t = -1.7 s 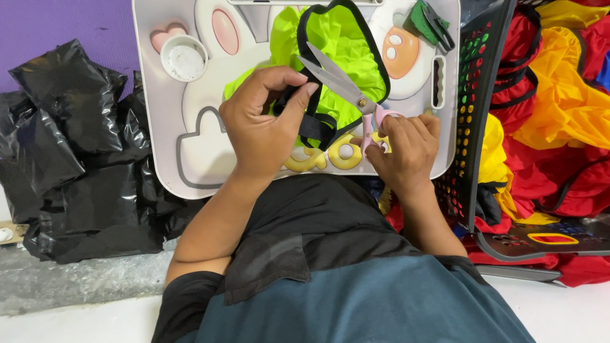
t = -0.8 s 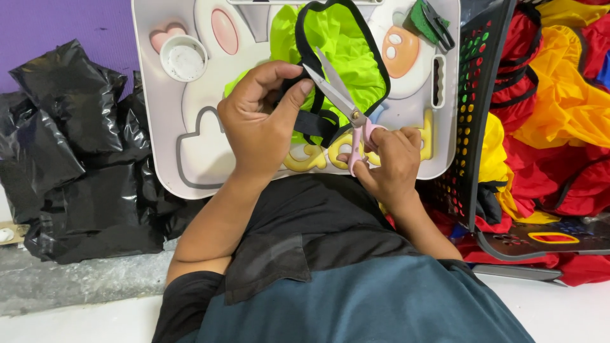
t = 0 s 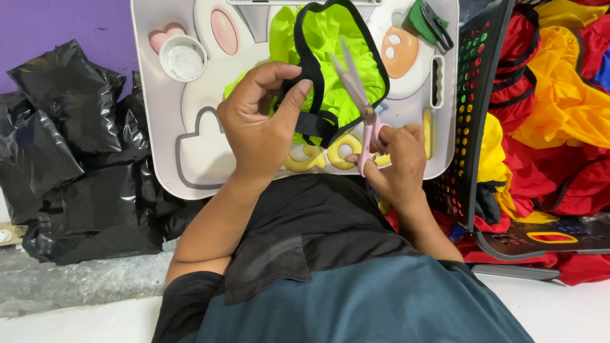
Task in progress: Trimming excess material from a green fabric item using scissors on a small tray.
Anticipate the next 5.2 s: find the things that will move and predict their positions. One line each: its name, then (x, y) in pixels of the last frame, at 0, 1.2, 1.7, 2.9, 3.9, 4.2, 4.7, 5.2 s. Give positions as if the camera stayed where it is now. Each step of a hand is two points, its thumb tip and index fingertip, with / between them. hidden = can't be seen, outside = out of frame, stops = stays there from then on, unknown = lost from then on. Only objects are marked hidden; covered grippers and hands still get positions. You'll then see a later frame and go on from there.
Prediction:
neon green fabric cover with black trim: (326, 69) (324, 70) (321, 68) (322, 68) (328, 70) (323, 71) (327, 81) (313, 73)
pink-handled scissors: (368, 112) (369, 113) (368, 109) (375, 107) (412, 94) (416, 105) (418, 105) (411, 83)
left hand: (307, 86)/(296, 75) (309, 88)/(295, 70) (307, 89)/(296, 77) (305, 87)/(294, 75) (308, 98)/(287, 69) (305, 112)/(298, 89) (307, 101)/(322, 94) (351, 124)/(346, 118)
right hand: (350, 155)/(374, 138) (357, 148)/(376, 139) (365, 138)/(387, 131) (359, 143)/(383, 130) (408, 137)/(421, 120) (417, 146)/(428, 144) (422, 149)/(433, 144) (359, 142)/(365, 125)

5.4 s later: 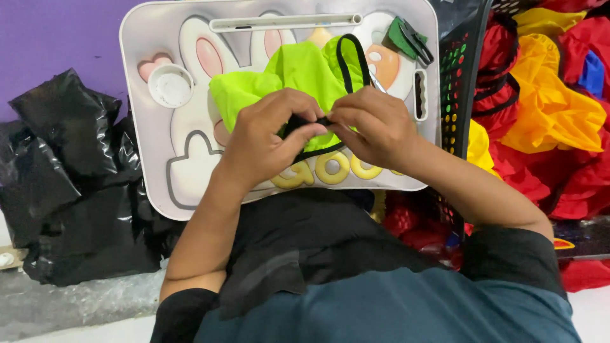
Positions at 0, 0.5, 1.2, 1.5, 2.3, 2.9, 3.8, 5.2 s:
neon green fabric cover with black trim: (295, 84) (302, 81) (309, 82) (312, 77) (320, 84) (320, 82) (318, 89) (322, 115)
pink-handled scissors: (378, 86) (378, 86) (378, 86) (378, 86) (378, 86) (378, 86) (378, 86) (409, 110)
left hand: (324, 126)/(316, 120) (319, 112)/(321, 102) (313, 123)/(295, 100) (335, 134)/(340, 130) (320, 118)/(330, 121) (327, 123)/(333, 117) (311, 111)/(320, 104) (305, 107)/(287, 98)
right hand: (332, 120)/(330, 115) (331, 107)/(327, 101) (343, 101)/(342, 105) (343, 105)/(352, 112) (332, 143)/(334, 110) (340, 115)/(333, 112) (369, 105)/(368, 97) (416, 138)/(438, 140)

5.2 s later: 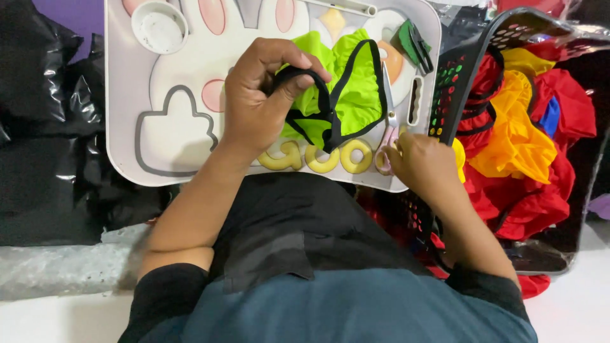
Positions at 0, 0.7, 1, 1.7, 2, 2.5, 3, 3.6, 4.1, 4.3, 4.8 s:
pink-handled scissors: (391, 116) (417, 129) (434, 126) (376, 153) (375, 150) (374, 155) (376, 152) (374, 151) (389, 149) (378, 155) (375, 156)
left hand: (315, 81)/(302, 65) (321, 87)/(308, 58) (326, 97)/(316, 78) (335, 109)/(324, 86) (334, 109)/(324, 86) (333, 110)/(324, 87) (334, 108)/(322, 86) (333, 111)/(322, 89) stops
right hand: (389, 145)/(407, 151) (419, 164)/(415, 157) (419, 175)/(422, 156) (383, 212)/(387, 180) (378, 208)/(387, 179) (381, 207)/(386, 181) (379, 198)/(387, 179) (375, 200)/(386, 174) (383, 203)/(393, 175) (379, 208)/(388, 180) (377, 206)/(384, 180)

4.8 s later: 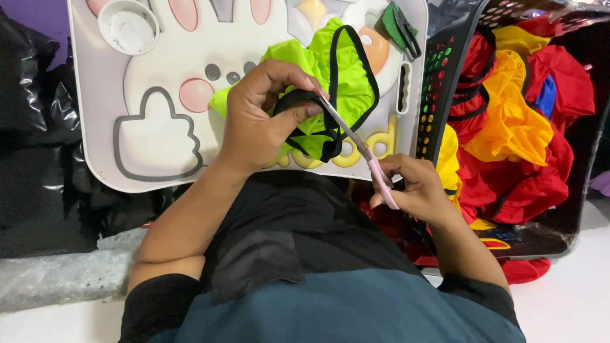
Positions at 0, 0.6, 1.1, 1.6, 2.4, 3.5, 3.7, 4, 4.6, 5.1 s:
pink-handled scissors: (365, 151) (377, 148) (366, 150) (362, 148) (394, 130) (382, 136) (385, 131) (389, 133) (376, 143) (372, 146)
left hand: (319, 112)/(306, 89) (322, 113)/(307, 92) (322, 118)/(311, 96) (320, 118)/(309, 96) (313, 111)/(305, 76) (292, 89)/(289, 70) (298, 96)/(287, 67) (309, 93)/(299, 61) (318, 104)/(319, 91) (322, 122)/(325, 105)
right hand: (369, 201)/(375, 175) (375, 205)/(384, 174) (365, 204)/(376, 175) (365, 199)/(374, 171) (385, 176)/(395, 159) (374, 186)/(385, 163) (376, 181)/(389, 162) (378, 180)/(394, 163) (370, 178)/(393, 166) (369, 179)/(392, 161)

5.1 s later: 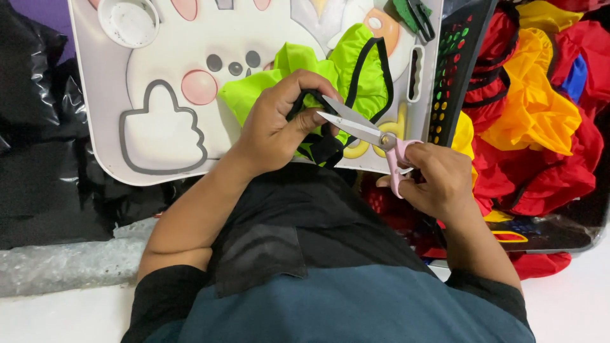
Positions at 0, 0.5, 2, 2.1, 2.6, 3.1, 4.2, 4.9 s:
neon green fabric cover with black trim: (329, 84) (326, 92) (323, 82) (323, 81) (294, 70) (284, 63) (287, 52) (299, 37)
pink-handled scissors: (385, 140) (405, 137) (385, 140) (386, 138) (419, 89) (394, 81) (458, 117) (458, 117)
left hand: (331, 118)/(334, 99) (325, 119)/(330, 107) (316, 118)/(325, 96) (318, 116)/(328, 95) (267, 58)/(244, 43) (247, 59)/(241, 39) (266, 66)/(268, 63) (272, 71)/(284, 77)
right hand: (382, 174)/(406, 156) (387, 183)/(411, 167) (391, 176)/(410, 156) (397, 171)/(408, 160) (403, 131)/(414, 122) (402, 121)/(407, 117) (284, 65)/(276, 50) (347, 65)/(345, 63)

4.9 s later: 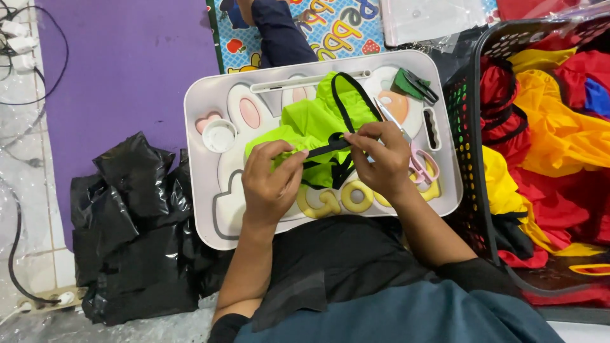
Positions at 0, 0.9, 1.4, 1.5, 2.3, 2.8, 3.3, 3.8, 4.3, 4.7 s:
neon green fabric cover with black trim: (313, 129) (303, 113) (287, 118) (288, 118) (297, 125) (299, 126) (303, 132) stops
left hand: (299, 152)/(306, 154) (295, 151)/(271, 114) (296, 148)/(264, 122) (294, 148)/(265, 124) (292, 148)/(270, 123) (289, 148)/(268, 124) (294, 165)/(291, 168) (316, 148)/(323, 148) (321, 154)/(321, 155) (324, 156)/(319, 153)
right hand: (351, 136)/(348, 135) (336, 131)/(331, 131) (314, 152)/(328, 138) (312, 154)/(326, 133) (347, 127)/(370, 118) (320, 165)/(328, 136) (341, 140)/(345, 135) (334, 142)/(331, 148) (334, 148)/(333, 151) (336, 147)/(337, 155)

